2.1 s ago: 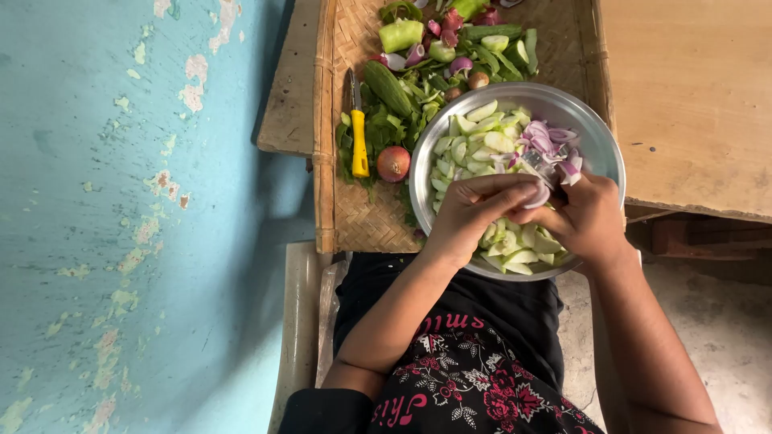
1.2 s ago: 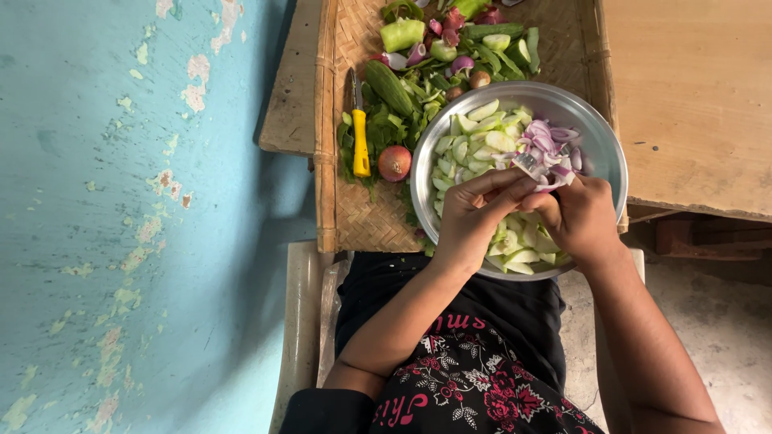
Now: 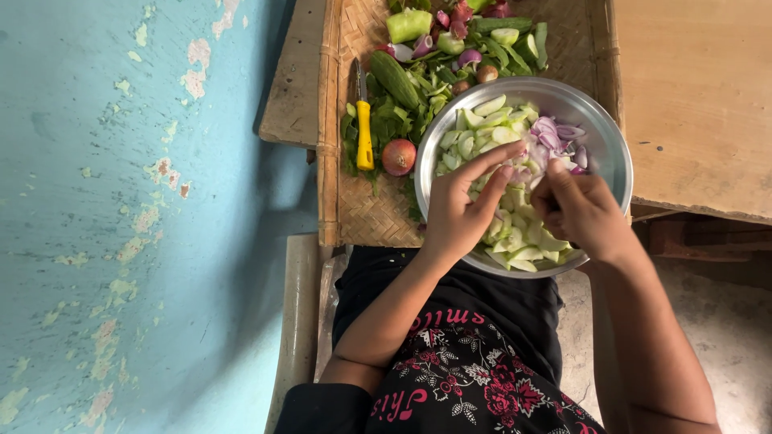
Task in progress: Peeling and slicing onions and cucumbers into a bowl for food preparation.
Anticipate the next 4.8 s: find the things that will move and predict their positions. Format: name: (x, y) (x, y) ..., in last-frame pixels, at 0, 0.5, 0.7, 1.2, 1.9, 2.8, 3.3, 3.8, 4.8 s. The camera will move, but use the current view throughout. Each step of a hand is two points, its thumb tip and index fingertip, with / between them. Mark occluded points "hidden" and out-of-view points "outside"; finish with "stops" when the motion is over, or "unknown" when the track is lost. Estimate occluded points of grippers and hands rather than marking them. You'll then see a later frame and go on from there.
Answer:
small black-handled knife: (539, 163) (598, 161) (563, 145) (543, 145) (459, 33) outside outside (410, 51) outside
large red onion: (399, 157) (399, 157) (396, 153) (410, 142) (429, 63) outside outside outside outside
left hand: (510, 170)/(517, 150) (390, 162)/(391, 130) (401, 182)/(393, 133) (437, 174)/(410, 121) (427, 103)/(429, 21) (438, 22)/outside (437, 10)/outside (431, 3)/outside outside
right hand: (559, 163)/(541, 208) (646, 124)/(582, 183) (541, 168)/(572, 175) (529, 171)/(550, 165) (423, 96)/(481, 80) outside/(461, 25) outside/(453, 33) (417, 67)/(447, 56) outside

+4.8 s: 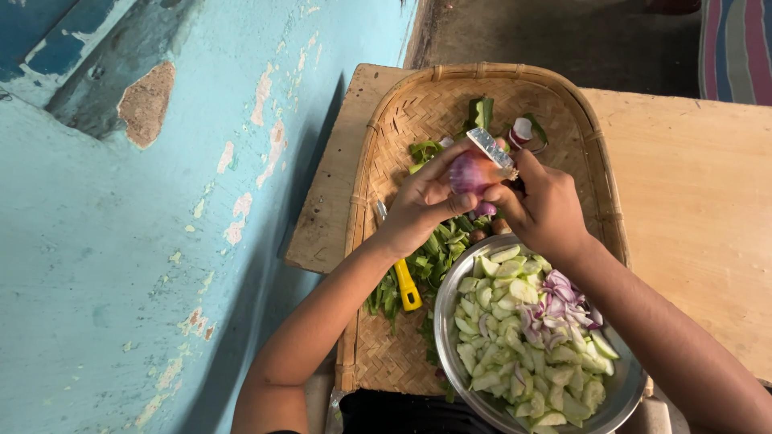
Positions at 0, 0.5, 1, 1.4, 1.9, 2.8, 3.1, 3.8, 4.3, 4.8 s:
small black-handled knife: (497, 154) (507, 159) (496, 159) (499, 155) (492, 128) (503, 169) (486, 179) (495, 184) (507, 140) (491, 192)
large red onion: (474, 174) (486, 184) (482, 177) (479, 162) (441, 149) (492, 184) (489, 181) (465, 163) (458, 184) (478, 194)
left hand: (472, 200)/(479, 141) (481, 216)/(493, 150) (479, 203)/(482, 144) (488, 195)/(475, 128) (418, 149)/(432, 118) (473, 182)/(491, 155) (474, 188)/(485, 152) (440, 155)/(467, 161) (435, 156)/(470, 154) (462, 170)/(493, 163)
right hand: (482, 193)/(517, 184) (488, 214)/(507, 185) (489, 190)/(486, 192) (502, 174)/(493, 209) (493, 164)/(520, 158) (478, 219)/(530, 180) (479, 219)/(523, 189) (481, 190)/(521, 195) (502, 167)/(533, 168) (467, 229)/(524, 207)

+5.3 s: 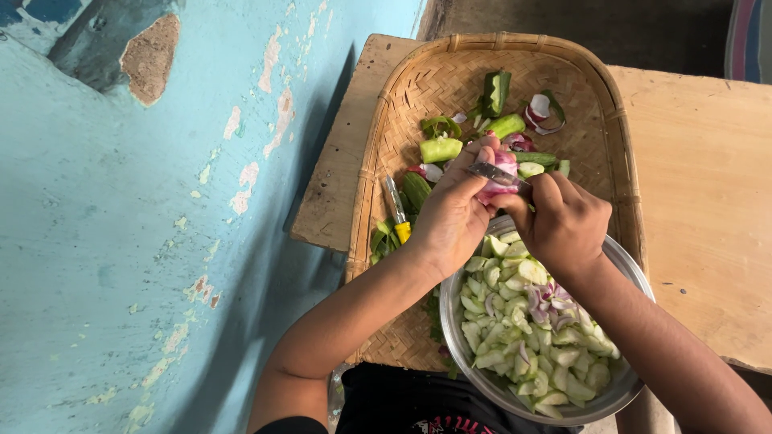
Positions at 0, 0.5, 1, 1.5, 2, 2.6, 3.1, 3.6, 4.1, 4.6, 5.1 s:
small black-handled knife: (504, 178) (527, 160) (498, 160) (488, 147) (503, 146) (499, 129) (497, 153) (483, 185) (507, 133) (499, 147) (535, 120)
large red onion: (497, 176) (467, 140) (480, 164) (482, 153) (460, 113) (475, 144) (489, 150) (480, 127) (480, 150) (495, 158) (471, 137)
left hand: (481, 156)/(496, 144) (443, 121)/(457, 112) (448, 130)/(490, 139) (457, 121)/(483, 125) (439, 96)/(451, 94) (441, 106)/(489, 120) (475, 124)/(510, 129) (449, 115)/(476, 97) (455, 123)/(494, 134) (466, 137)/(493, 128) (432, 114)/(472, 112)
right hand: (488, 200)/(538, 205) (509, 182)/(542, 192) (478, 195)/(532, 174) (471, 183)/(512, 168) (488, 159)/(524, 169) (473, 173)/(525, 146) (481, 187)/(533, 164) (471, 191)/(512, 189) (489, 170)/(533, 160) (485, 177)/(528, 178) (508, 164)/(557, 167)

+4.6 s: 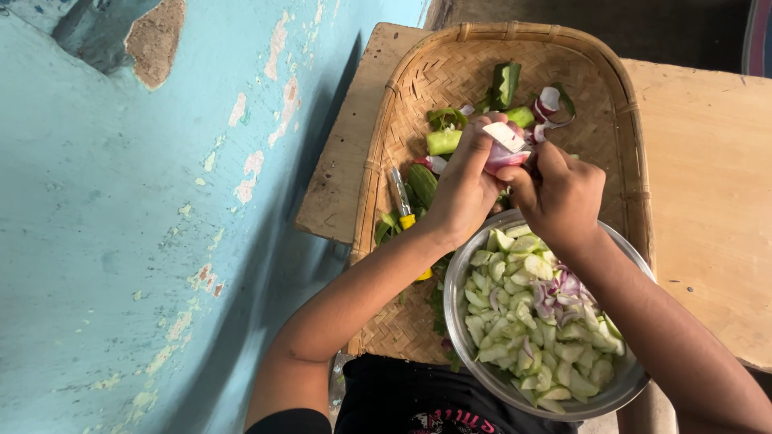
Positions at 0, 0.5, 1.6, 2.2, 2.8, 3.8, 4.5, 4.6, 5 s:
small black-handled knife: (510, 140) (548, 114) (533, 146) (517, 141) (513, 148) (520, 139) (485, 185) (496, 183) (534, 136)
large red onion: (505, 151) (482, 129) (481, 130) (503, 154) (505, 153) (485, 150) (487, 144) (480, 140) (470, 150)
left hand: (477, 129)/(505, 120) (443, 105)/(483, 104) (443, 107)/(478, 113) (486, 137)/(509, 132) (490, 136)/(509, 128) (447, 107)/(498, 135) (446, 115)/(491, 127) (435, 107)/(486, 120) (440, 117)/(477, 118)
right hand: (495, 170)/(538, 173) (518, 157)/(568, 162) (519, 162)/(550, 180) (491, 183)/(549, 165) (495, 174)/(546, 184) (501, 173)/(550, 164) (473, 202)/(513, 196) (484, 199)/(523, 195) (507, 178)/(557, 177)

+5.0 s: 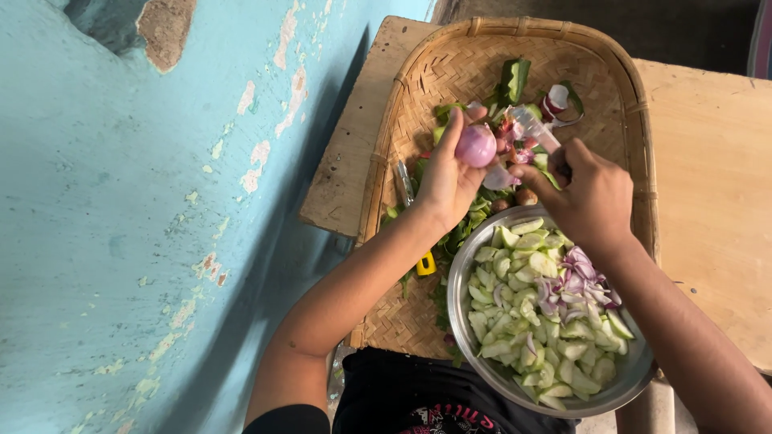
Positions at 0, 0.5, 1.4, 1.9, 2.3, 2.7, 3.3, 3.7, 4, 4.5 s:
small black-handled knife: (540, 134) (514, 169) (477, 157) (463, 160) (508, 208) (540, 130) (531, 222) (552, 257) (516, 266) (492, 295)
large red onion: (475, 146) (494, 187) (481, 162) (477, 156) (475, 166) (456, 171) (508, 252) (542, 302) (551, 297) (524, 306)
left hand: (446, 112)/(483, 114) (478, 136)/(509, 144) (457, 134)/(460, 139) (450, 115)/(485, 136) (435, 114)/(473, 130) (420, 142)/(459, 149) (501, 263)/(503, 222) (549, 318)/(542, 267) (555, 316)/(545, 271) (534, 326)/(526, 277)
right hand: (512, 175)/(563, 176) (483, 225)/(540, 200) (475, 192)/(506, 199) (472, 183)/(501, 195) (485, 219)/(520, 207) (522, 149)/(556, 145) (498, 276)/(553, 258) (535, 298)/(562, 303) (528, 311)/(536, 286) (523, 327)/(528, 333)

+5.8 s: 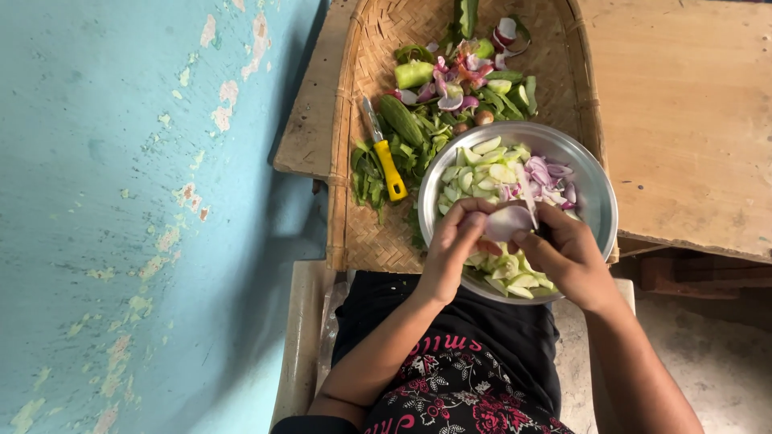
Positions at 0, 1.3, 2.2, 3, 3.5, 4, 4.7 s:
small black-handled knife: (528, 199) (534, 218) (536, 201) (546, 198) (551, 193) (559, 196) (523, 206)
large red onion: (507, 223) (515, 227) (518, 227) (529, 226) (534, 222) (538, 223) (512, 210)
left hand: (476, 218)/(491, 211) (507, 215)/(510, 213) (510, 217)/(513, 216) (524, 216)/(526, 217) (530, 211)/(531, 213) (534, 214)/(538, 215) (510, 199)/(513, 199)
right hand: (521, 237)/(515, 234) (509, 259)/(534, 215) (510, 249)/(526, 205) (524, 252)/(533, 217) (529, 244)/(534, 218) (539, 249)/(535, 212) (523, 218)/(519, 229)

